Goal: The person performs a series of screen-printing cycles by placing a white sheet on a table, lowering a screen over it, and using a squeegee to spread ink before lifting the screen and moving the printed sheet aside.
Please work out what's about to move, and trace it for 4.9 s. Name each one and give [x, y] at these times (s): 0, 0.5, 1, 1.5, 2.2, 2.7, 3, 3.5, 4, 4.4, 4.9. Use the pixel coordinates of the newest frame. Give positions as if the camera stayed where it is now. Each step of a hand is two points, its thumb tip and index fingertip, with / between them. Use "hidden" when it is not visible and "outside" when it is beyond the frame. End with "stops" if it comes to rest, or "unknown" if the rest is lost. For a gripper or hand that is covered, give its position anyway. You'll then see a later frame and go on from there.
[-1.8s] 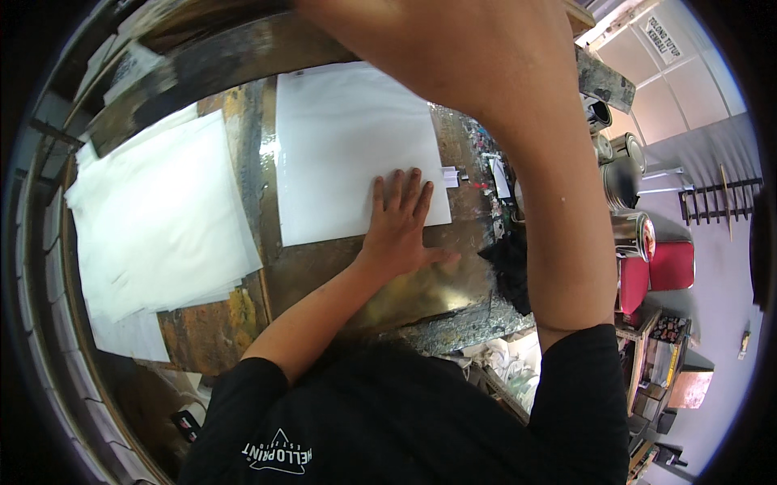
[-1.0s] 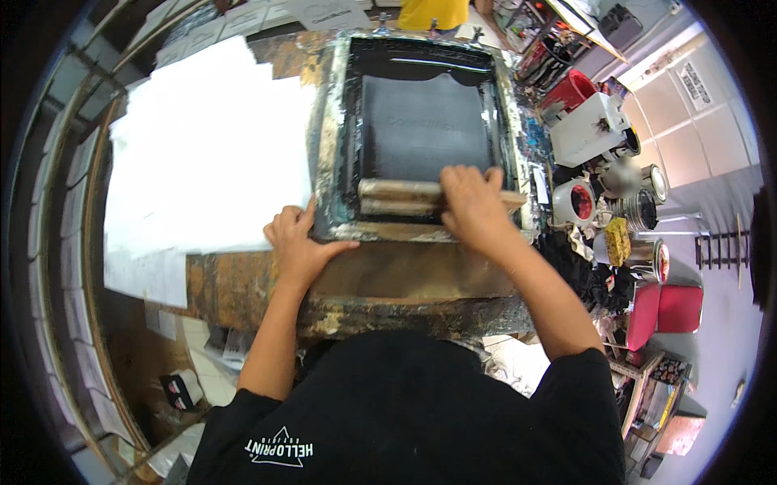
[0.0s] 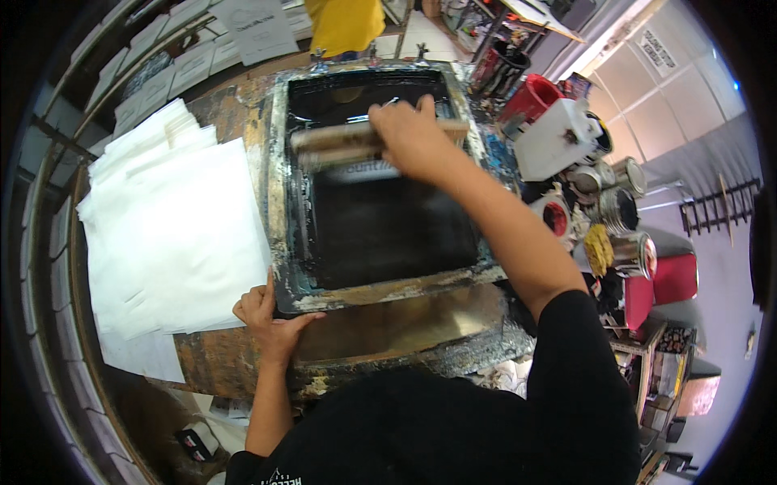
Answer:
ink-stained screen-printing frame: [382, 188] [393, 159] [335, 89] [511, 83] [485, 118] [469, 129] [474, 125] [430, 143] [443, 142] [444, 142] [449, 156]
wooden squeegee: [374, 141] [404, 199] [381, 24] [488, 25] [475, 81] [492, 109] stops
white sheet: [370, 289] [370, 289] [381, 194] [297, 214] [168, 296] [168, 296] [168, 296] hidden hidden hidden hidden
small ink-stained scraper tool: hidden hidden hidden hidden hidden hidden [556, 155] [585, 161] [618, 169] [586, 282] [319, 291]
left hand: [323, 318]/[270, 269] [263, 252]/[217, 213] [299, 114]/[291, 111] [213, 160]/[212, 171] [334, 169]/[298, 62] [354, 164]/[306, 81] [377, 166]/[329, 70] [413, 153]/[334, 97] [424, 155]/[339, 94] [445, 180]/[339, 99] [447, 189]/[345, 100]
right hand: [390, 151]/[377, 123] [387, 219]/[415, 182] [350, 18]/[422, 22] [303, 55]/[383, 38] [349, 84]/[359, 51] [573, 180]/[564, 166] [551, 168]/[550, 169] [559, 167]/[562, 162] [611, 164]/[621, 170] [601, 269]/[605, 248] [333, 305]/[322, 282]

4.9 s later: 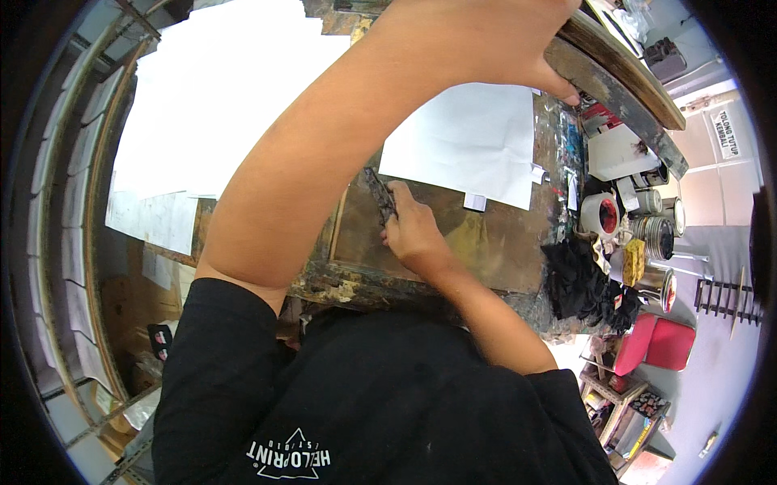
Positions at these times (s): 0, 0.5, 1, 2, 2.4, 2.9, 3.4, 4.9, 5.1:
ink-stained screen-printing frame: [595, 82] [597, 86] [596, 92] [574, 91] [588, 99] [587, 100] [527, 85] [484, 51] [480, 57]
wooden squeegee: [625, 67] [625, 67] [625, 67] [625, 67] [625, 67] [625, 67] [560, 60] [577, 52] [553, 44]
small ink-stained scraper tool: [380, 196] hidden hidden [532, 255] [630, 204] [622, 192] hidden hidden hidden
left hand: [587, 104]/[530, 14] [565, 83]/[523, 24] [559, 82]/[515, 18] [536, 97]/[526, 15] [523, 102]/[511, 21] [523, 104]/[511, 20] [535, 115]/[539, 29] [337, 167]/[343, 155] [301, 168]/[302, 165]
right hand: [390, 214]/[386, 189] [385, 203]/[379, 177] [378, 217]/[373, 184] [522, 267]/[545, 249] [632, 223]/[639, 212] [625, 204]/[628, 192] [583, 85]/[589, 56] [537, 13]/[575, 62] [548, 28]/[575, 46]

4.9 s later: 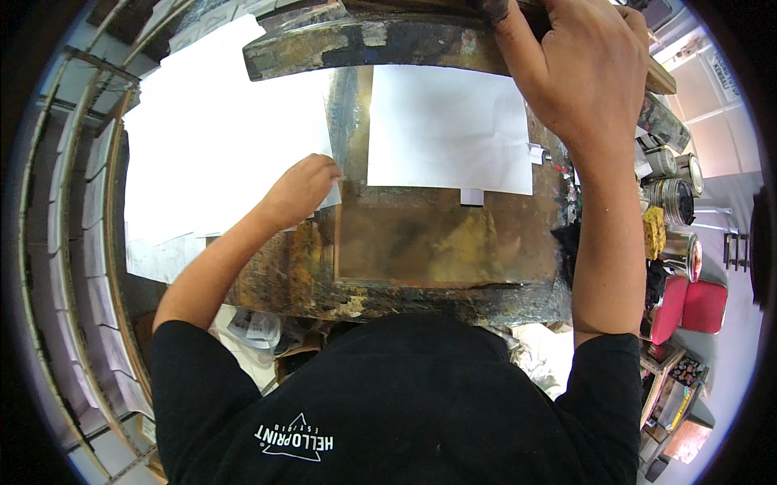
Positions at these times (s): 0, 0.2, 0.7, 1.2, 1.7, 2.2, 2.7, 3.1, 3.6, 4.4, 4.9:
ink-stained screen-printing frame: [425, 42] [424, 50] [426, 28] [428, 25] [438, 4] outside outside [457, 82] [455, 112] [450, 111] [460, 103]
wooden squeegee: [534, 15] [506, 11] outside outside outside outside outside [479, 119] [471, 161] [452, 43] [471, 155]
white sheet: [225, 152] [225, 152] [225, 152] [225, 152] [282, 130] [451, 112] [453, 107] hidden hidden hidden hidden
left hand: [329, 184]/[333, 171] [292, 194]/[293, 190] [233, 322]/[235, 325] [227, 293]/[234, 299] [415, 214]/[393, 142] [519, 239]/[507, 159] [514, 200]/[491, 131] [379, 192]/[333, 133] [385, 226]/[338, 175] [384, 246]/[333, 183] [385, 225]/[329, 170]
right hand: outside/[536, 27] outside/[532, 8] [521, 4]/outside outside outside outside outside [486, 139]/[480, 91] [492, 170]/[483, 148] [462, 55]/[454, 36] [486, 157]/[479, 137]

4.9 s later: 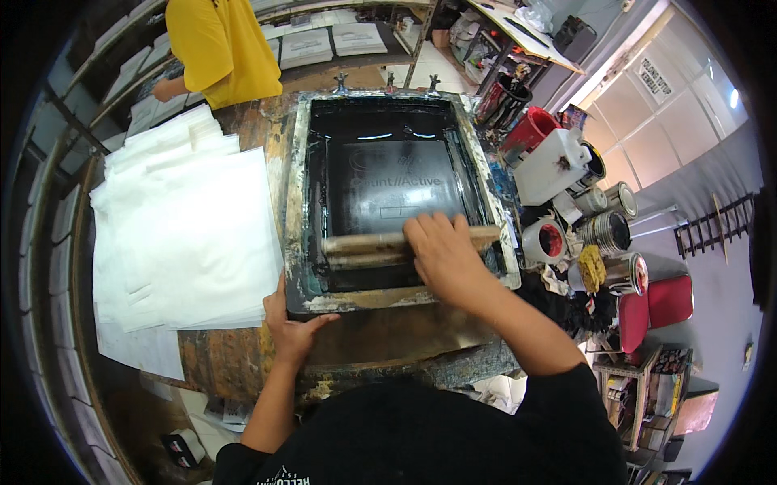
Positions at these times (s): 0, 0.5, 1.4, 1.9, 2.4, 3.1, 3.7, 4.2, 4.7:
ink-stained screen-printing frame: [395, 196] [392, 143] [361, 142] [358, 117] [401, 123] [396, 143] [392, 198] [386, 203] [388, 204]
wooden squeegee: [407, 246] [437, 90] [434, 82] [441, 66] [431, 74] [433, 96] [390, 122] [384, 135] [398, 237]
white sheet: hidden [390, 215] [191, 256] [176, 120] stops
white sheet: [185, 240] [185, 240] [211, 239] [226, 239] [391, 218] [397, 222] hidden hidden hidden
left hand: [339, 315]/[285, 269] [285, 165]/[275, 157] [143, 297]/[150, 304] [327, 326]/[301, 264] [465, 312]/[451, 243] [344, 226]/[305, 187] [338, 327]/[286, 275] [336, 328]/[290, 277] [334, 321]/[292, 278]
right hand: [421, 246]/[412, 230] [417, 88]/[467, 82] [435, 93]/[470, 77] [438, 80]/[460, 48] [409, 59]/[472, 96] [415, 97]/[457, 91] [395, 132]/[390, 116] [389, 142]/[384, 127] [404, 241]/[397, 232]

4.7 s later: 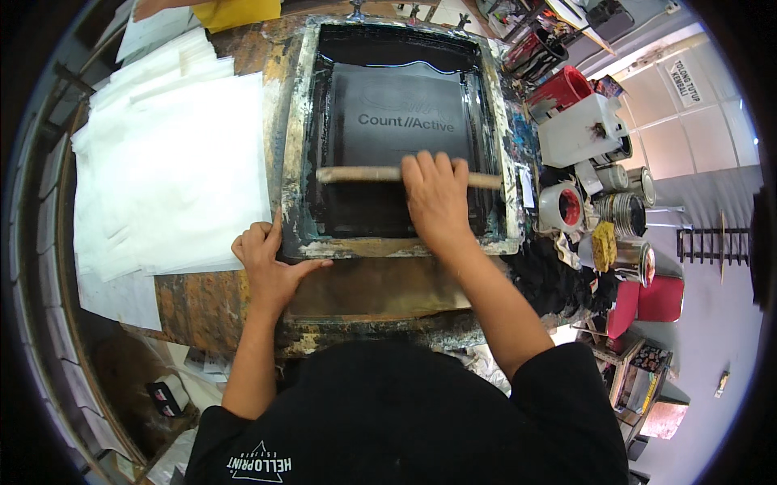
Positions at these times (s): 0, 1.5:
ink-stained screen-printing frame: [398, 139] outside
wooden squeegee: [407, 177] outside
left hand: [326, 266]/[282, 215] [306, 69]/[303, 67]
right hand: [414, 182]/[407, 171] outside

